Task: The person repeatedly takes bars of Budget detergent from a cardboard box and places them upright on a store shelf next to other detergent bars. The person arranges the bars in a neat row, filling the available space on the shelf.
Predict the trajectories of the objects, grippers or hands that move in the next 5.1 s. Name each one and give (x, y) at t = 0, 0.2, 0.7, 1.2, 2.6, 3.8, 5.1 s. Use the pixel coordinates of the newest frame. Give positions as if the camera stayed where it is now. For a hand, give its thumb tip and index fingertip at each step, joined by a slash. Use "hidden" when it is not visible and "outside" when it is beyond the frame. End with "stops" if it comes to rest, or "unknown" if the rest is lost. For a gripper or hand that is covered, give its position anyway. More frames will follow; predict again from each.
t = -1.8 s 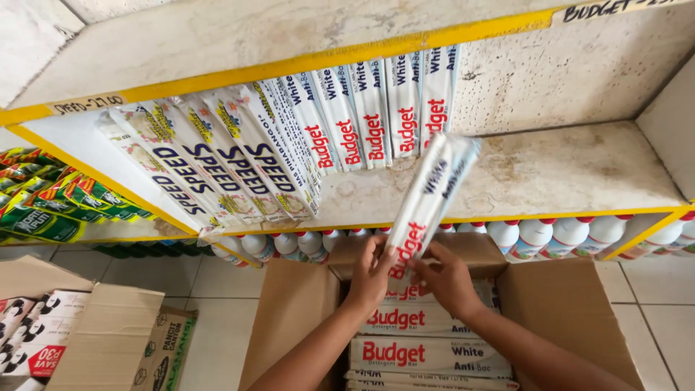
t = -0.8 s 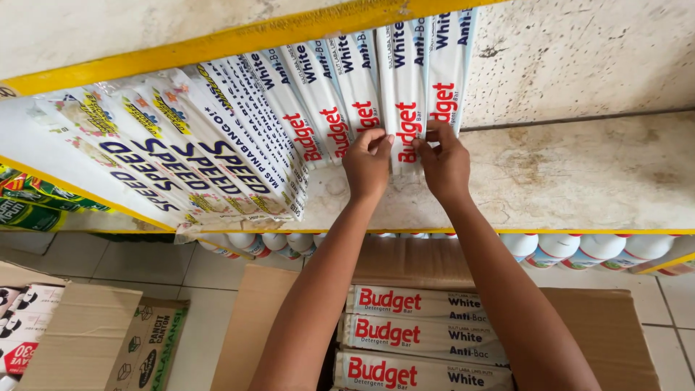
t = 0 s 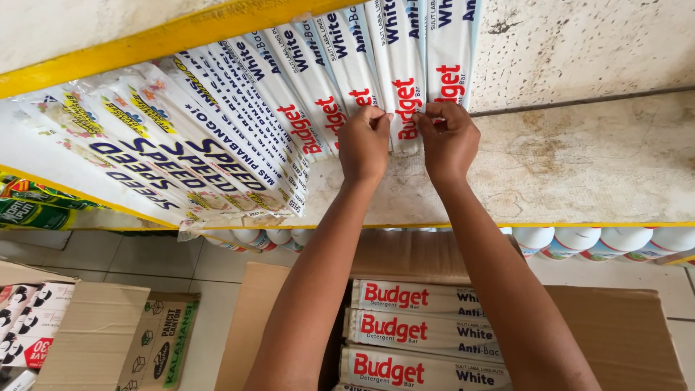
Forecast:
Budget white detergent bar: (402, 71) (401, 70) (417, 86) stops
Budget white detergent bar: outside outside outside outside (466, 380) (480, 85) (467, 59)
left hand: (390, 114)/(385, 121) (389, 114)/(384, 121) (393, 171)/(386, 175) (408, 335)/(402, 331) (424, 380)/(421, 368) (453, 116)/(449, 107) (454, 113)/(446, 58)
right hand: (416, 116)/(426, 112) (416, 119)/(427, 110) (450, 145)/(458, 136) (454, 309)/(456, 308) outside (486, 136)/(490, 119) (464, 105)/(493, 58)

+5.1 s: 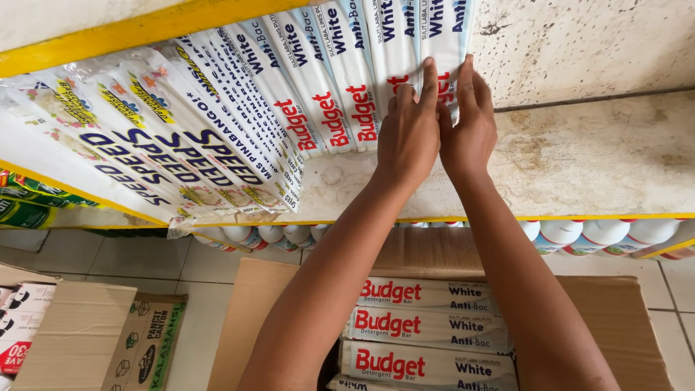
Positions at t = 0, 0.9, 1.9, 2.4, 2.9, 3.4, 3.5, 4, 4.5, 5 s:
Budget white detergent bar: outside outside outside outside outside (433, 324) (442, 315) (391, 203) (332, 94) (342, 60)
left hand: (434, 111)/(425, 59) (418, 120)/(419, 63) outside/(411, 390) outside outside/(392, 389) (387, 349)/(381, 343) (386, 349)/(379, 345) (344, 276)/(348, 262) (333, 190)/(304, 167) (343, 193)/(322, 161)
right hand: (443, 104)/(469, 59) (444, 126)/(486, 65) outside/(453, 383) outside outside/(451, 385) (424, 383)/(426, 368) (412, 370)/(418, 356) (383, 275)/(386, 263) (338, 167)/(346, 162) (321, 136)/(328, 128)

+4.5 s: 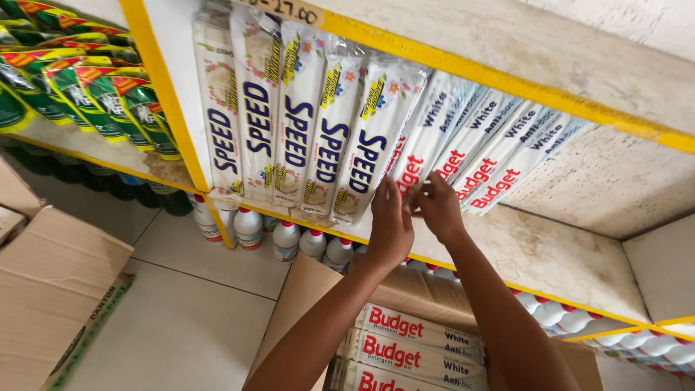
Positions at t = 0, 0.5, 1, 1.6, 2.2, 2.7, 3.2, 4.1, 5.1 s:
Budget white detergent bar: (428, 136) (434, 114) (431, 117) (426, 119) (430, 111) (411, 119) stops
Budget white detergent bar: hidden hidden hidden hidden hidden hidden outside outside (467, 273)
left hand: (405, 206)/(390, 178) (401, 211)/(395, 180) (403, 209)/(392, 180) (405, 209)/(390, 179) (405, 201)/(387, 173) (417, 216)/(414, 203) outside outside (426, 309)/(430, 302)
right hand: (411, 190)/(417, 189) (404, 161)/(410, 157) (404, 158)/(415, 161) (425, 115)/(440, 116) (422, 112)/(442, 115) (437, 170)/(452, 175) outside outside (421, 334)/(417, 322)

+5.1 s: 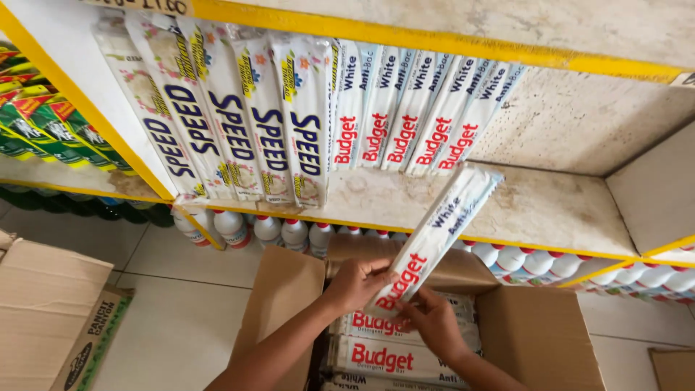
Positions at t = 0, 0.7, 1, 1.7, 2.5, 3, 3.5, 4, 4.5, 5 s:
Budget white detergent bar: (434, 239) (392, 100) (396, 94) (395, 95) (391, 96) (373, 96) stops
Budget white detergent bar: hidden hidden hidden hidden hidden hidden (413, 384) (408, 386) (411, 368) (438, 300)
left hand: (398, 280)/(402, 273) (368, 175)/(364, 148) (363, 173)/(359, 144) (363, 171)/(356, 143) (374, 175)/(356, 144) (376, 181)/(366, 156) (413, 368)/(399, 364) outside (373, 371)/(377, 364) (397, 324)/(406, 311)
right hand: (400, 305)/(397, 294) (386, 164)/(387, 161) (382, 156)/(385, 152) (381, 150)/(386, 144) (378, 138)/(389, 130) (387, 165)/(395, 146) (430, 379)/(424, 364) outside (430, 385)/(427, 381) (396, 359)/(397, 352)

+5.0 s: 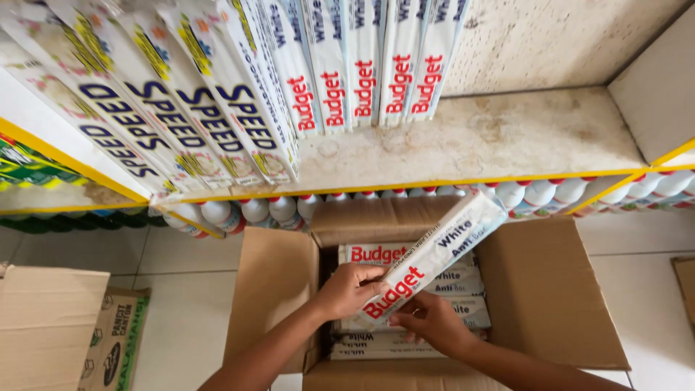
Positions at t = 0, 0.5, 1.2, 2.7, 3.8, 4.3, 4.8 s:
Budget white detergent bar: (429, 258) (436, 97) (361, 45) (359, 47) (370, 70) stops
left hand: (388, 290)/(397, 275) (375, 159)/(375, 140) (343, 123)/(340, 102) (354, 142)/(349, 110) (397, 295)/(389, 290) (384, 334)/(394, 292) (387, 321)/(385, 313)
right hand: (396, 321)/(398, 315) (385, 175)/(394, 155) (367, 111)/(368, 90) (368, 107)/(378, 99) (431, 312)/(430, 298) (437, 333)/(430, 308) (438, 329)/(427, 306)

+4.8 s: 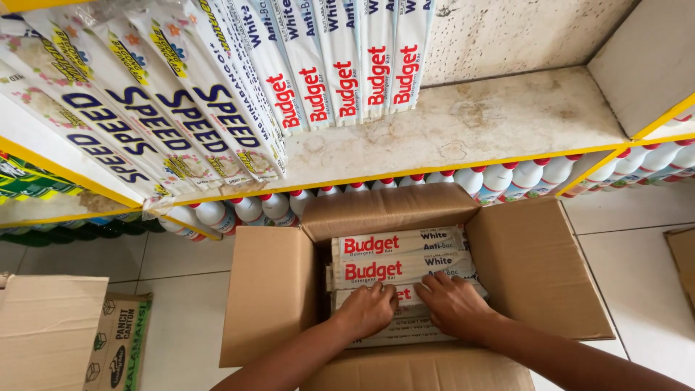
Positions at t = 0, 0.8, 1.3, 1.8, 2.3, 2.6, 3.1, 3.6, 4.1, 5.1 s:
Budget white detergent bar: (408, 294) (412, 307) (413, 189) (374, 53) (373, 32) (374, 27) (360, 27) (359, 24) (370, 45) (370, 45)
left hand: (384, 307)/(382, 300) (390, 328)/(387, 315) (371, 227)/(356, 194) (373, 121)/(370, 115) (363, 91)/(360, 83) (360, 89)/(355, 85) (355, 87)/(352, 92) (352, 85)/(349, 91) (356, 88)/(351, 91) (357, 274)/(366, 250)
right hand: (432, 311)/(420, 289) (407, 306)/(396, 326) (407, 218)/(396, 221) (387, 119)/(392, 98) (378, 93)/(384, 85) (379, 90)/(385, 79) (376, 88)/(383, 84) (378, 83)/(381, 78) (383, 103)/(385, 76) (400, 296)/(393, 296)

